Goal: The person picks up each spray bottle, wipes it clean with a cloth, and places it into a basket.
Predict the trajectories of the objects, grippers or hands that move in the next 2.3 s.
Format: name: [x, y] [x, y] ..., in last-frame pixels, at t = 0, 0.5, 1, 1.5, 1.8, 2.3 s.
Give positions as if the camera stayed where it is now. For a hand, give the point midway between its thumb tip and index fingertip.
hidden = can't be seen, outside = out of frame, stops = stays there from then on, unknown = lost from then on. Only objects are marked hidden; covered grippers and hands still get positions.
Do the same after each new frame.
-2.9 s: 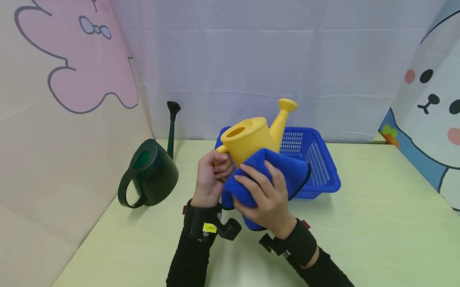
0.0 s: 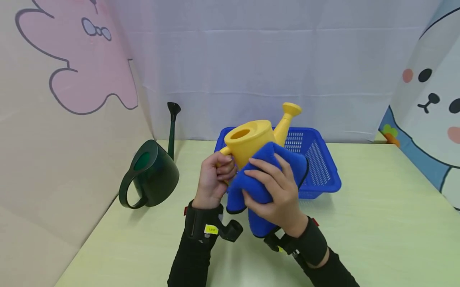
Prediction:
small yellow watering can: [252, 145] [251, 151] [253, 144] [254, 146] [256, 155] [259, 147]
blue cleaning cloth: [269, 180] [274, 186] [270, 179] [268, 183] [278, 185] [274, 177]
left hand: [224, 163] [221, 162] [230, 161] [230, 164] [227, 165] [238, 165]
right hand: [246, 182] [273, 163] [239, 184] [254, 175] [281, 158] [256, 170]

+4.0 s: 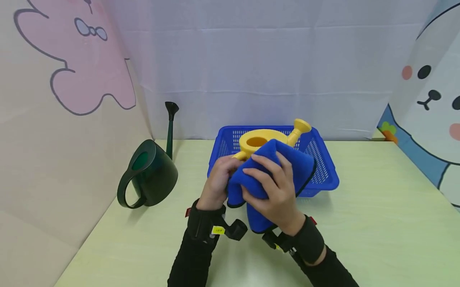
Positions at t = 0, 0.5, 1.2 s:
small yellow watering can: [260, 143] [255, 160] [242, 142]
blue cleaning cloth: [272, 175] [283, 180] [318, 168]
left hand: [242, 165] [227, 167] [224, 147]
right hand: [246, 178] [286, 156] [341, 139]

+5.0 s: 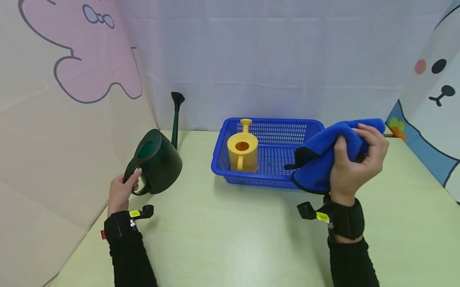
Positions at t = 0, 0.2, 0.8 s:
large dark green watering can: [157, 162] [157, 161] [174, 137]
left hand: [137, 175] [135, 171] [132, 152]

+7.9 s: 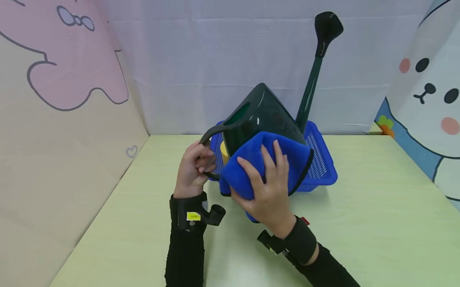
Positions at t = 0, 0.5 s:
right hand: [237, 175] [261, 165]

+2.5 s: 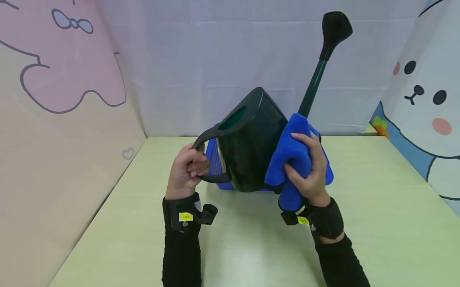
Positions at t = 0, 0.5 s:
blue cleaning cloth: [293, 158] [274, 161]
large dark green watering can: [253, 140] [263, 128]
left hand: [198, 160] [212, 158]
right hand: [292, 150] [252, 163]

